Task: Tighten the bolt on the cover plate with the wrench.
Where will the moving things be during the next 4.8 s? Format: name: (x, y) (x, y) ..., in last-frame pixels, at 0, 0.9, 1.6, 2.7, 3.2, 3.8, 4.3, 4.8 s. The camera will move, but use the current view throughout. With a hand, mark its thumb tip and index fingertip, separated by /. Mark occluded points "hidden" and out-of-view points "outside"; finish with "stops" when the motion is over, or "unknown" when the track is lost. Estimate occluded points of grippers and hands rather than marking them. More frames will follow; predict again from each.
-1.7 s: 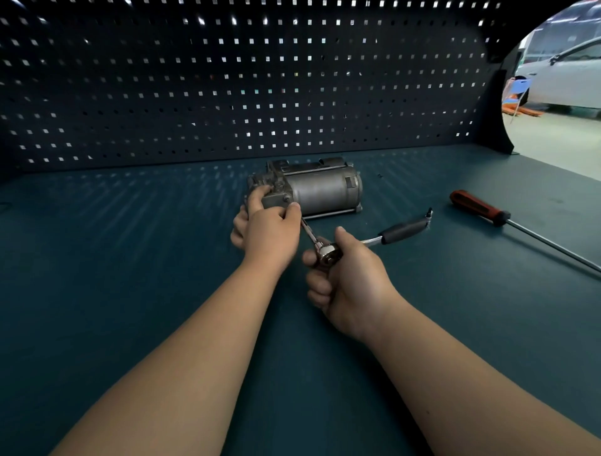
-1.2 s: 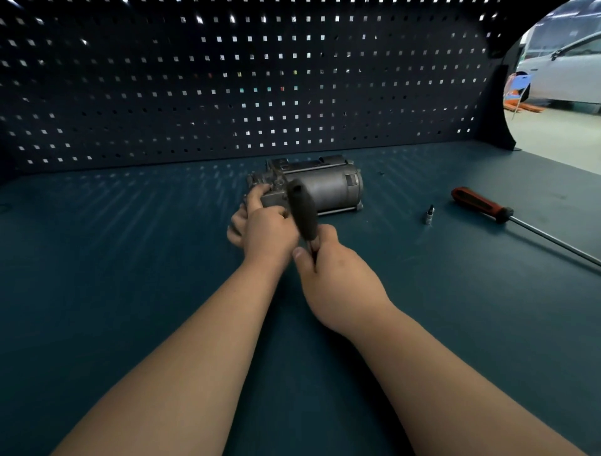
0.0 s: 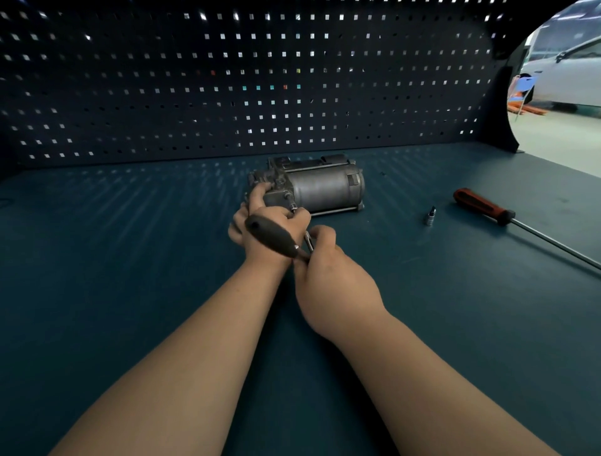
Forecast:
ratchet wrench with black grip: (297, 252) (351, 215) (362, 211) (330, 226) (340, 216) (344, 249) (345, 244) (291, 298)
left hand: (300, 207)/(301, 218) (301, 202)/(301, 230) (285, 211)/(257, 187) (291, 217)/(257, 187) (293, 219)/(257, 189) (289, 227)/(258, 187) stops
right hand: (296, 250)/(307, 233) (314, 227)/(319, 233) (332, 210)/(337, 245) (309, 221)/(324, 242) (310, 222)/(310, 229) (341, 259)/(348, 269) (338, 256)/(335, 264) (321, 280)/(326, 268)

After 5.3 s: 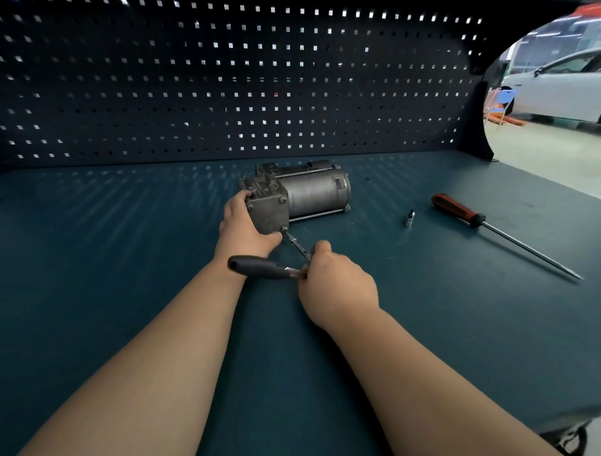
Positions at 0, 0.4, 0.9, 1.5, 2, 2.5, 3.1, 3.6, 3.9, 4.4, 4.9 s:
ratchet wrench with black grip: (289, 273) (303, 252) (335, 226) (380, 222) (373, 221) (347, 227) (322, 237) (315, 248) (290, 279) (361, 229) (348, 241)
left hand: (279, 231)/(248, 189) (278, 229)/(248, 190) (279, 231)/(249, 190) (281, 238)/(250, 190) (281, 237)/(249, 189) (282, 236)/(250, 191) (299, 245)/(245, 184) (299, 247)/(246, 186) (296, 247)/(247, 187) (312, 239)/(308, 277) (314, 255)/(317, 271)
right hand: (309, 269)/(317, 262) (306, 256)/(317, 256) (309, 234)/(323, 257) (344, 253)/(341, 266) (339, 252)/(337, 265) (332, 256)/(332, 270) (320, 253)/(317, 255) (315, 267)/(314, 270) (300, 273)/(311, 261) (328, 227)/(316, 275) (319, 258)/(332, 271)

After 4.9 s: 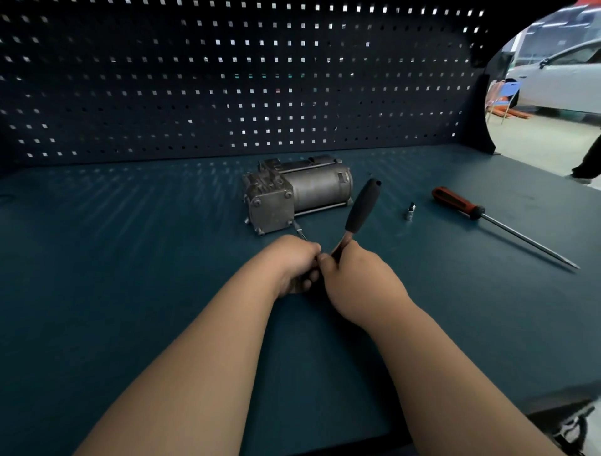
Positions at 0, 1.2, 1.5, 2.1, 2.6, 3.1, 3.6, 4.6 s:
ratchet wrench with black grip: (349, 233) (357, 232) (338, 234) (376, 243) (356, 236) (346, 237) (368, 244) (369, 244)
right hand: (321, 249)/(334, 262) (334, 245)/(340, 261) (325, 247)/(334, 251) (351, 246)/(346, 264) (338, 243)/(339, 246) (328, 245)/(332, 256) (348, 246)/(345, 252) (357, 245)/(353, 248)

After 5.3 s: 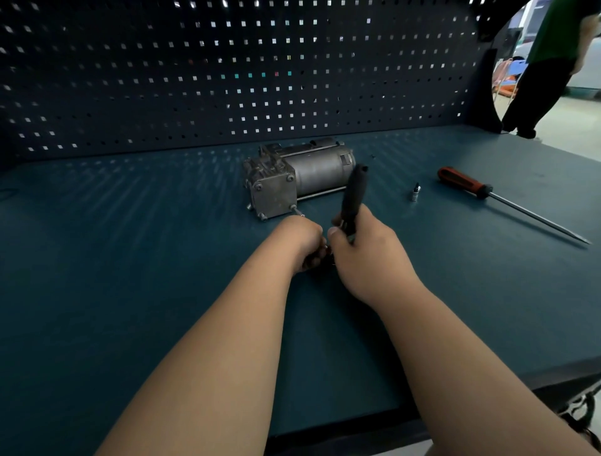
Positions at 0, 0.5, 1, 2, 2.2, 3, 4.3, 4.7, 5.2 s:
ratchet wrench with black grip: (347, 220) (365, 218) (364, 218) (375, 218) (365, 212) (371, 215) (377, 216) (361, 203) (312, 227)
left hand: (319, 239)/(327, 242) (315, 236)/(324, 245) (314, 235)/(323, 245) (313, 230)/(324, 242) (319, 222)/(323, 239) (312, 231)/(321, 240) (312, 227)/(321, 238) (315, 228)/(323, 238) (317, 226)/(325, 230)
right hand: (330, 224)/(334, 223) (346, 220)/(351, 236) (342, 225)/(352, 237) (353, 220)/(355, 235) (341, 220)/(347, 220) (348, 223)/(348, 242) (347, 223)/(343, 241) (325, 236)/(340, 227) (328, 242)/(335, 228)

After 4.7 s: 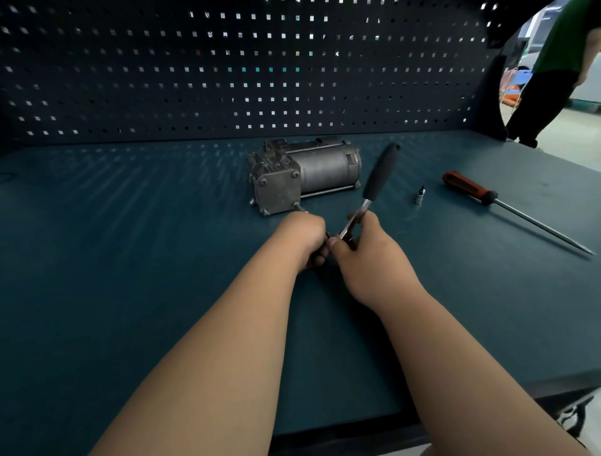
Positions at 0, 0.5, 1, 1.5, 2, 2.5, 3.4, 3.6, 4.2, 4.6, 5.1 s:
ratchet wrench with black grip: (366, 203) (315, 225) (383, 210) (368, 203) (336, 217) (374, 212) (332, 217) (375, 213) (319, 221) (328, 221) (377, 211)
right hand: (329, 234)/(344, 226) (331, 241)/(339, 227) (341, 221)/(343, 240) (330, 232)/(345, 232) (320, 244)/(343, 238) (329, 231)/(339, 242) (322, 244)/(338, 232) (331, 231)/(349, 237) (328, 245)/(330, 223) (322, 247)/(337, 237) (335, 225)/(348, 235)

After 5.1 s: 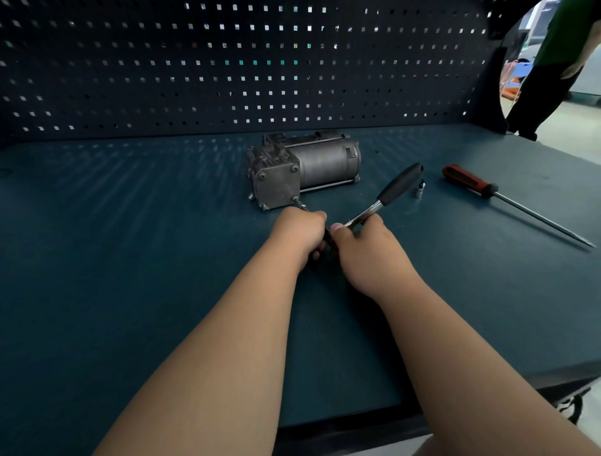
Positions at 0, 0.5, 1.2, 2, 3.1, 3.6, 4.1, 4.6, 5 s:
ratchet wrench with black grip: (377, 205) (345, 198) (380, 216) (328, 213) (366, 211) (331, 215) (375, 220) (374, 216) (330, 208)
left hand: (322, 214)/(322, 228) (327, 214)/(326, 225) (312, 221)/(318, 233) (325, 226)/(325, 237) (318, 224)/(327, 239) (322, 229)/(321, 240) (317, 219)/(325, 234) (319, 221)/(324, 237) (318, 221)/(318, 235)
right hand: (335, 219)/(348, 229) (330, 218)/(336, 213) (365, 215)/(358, 224) (317, 216)/(333, 229) (352, 204)/(348, 218) (318, 215)/(327, 226) (360, 219)/(352, 223) (358, 211)/(353, 222) (318, 208)/(329, 219)

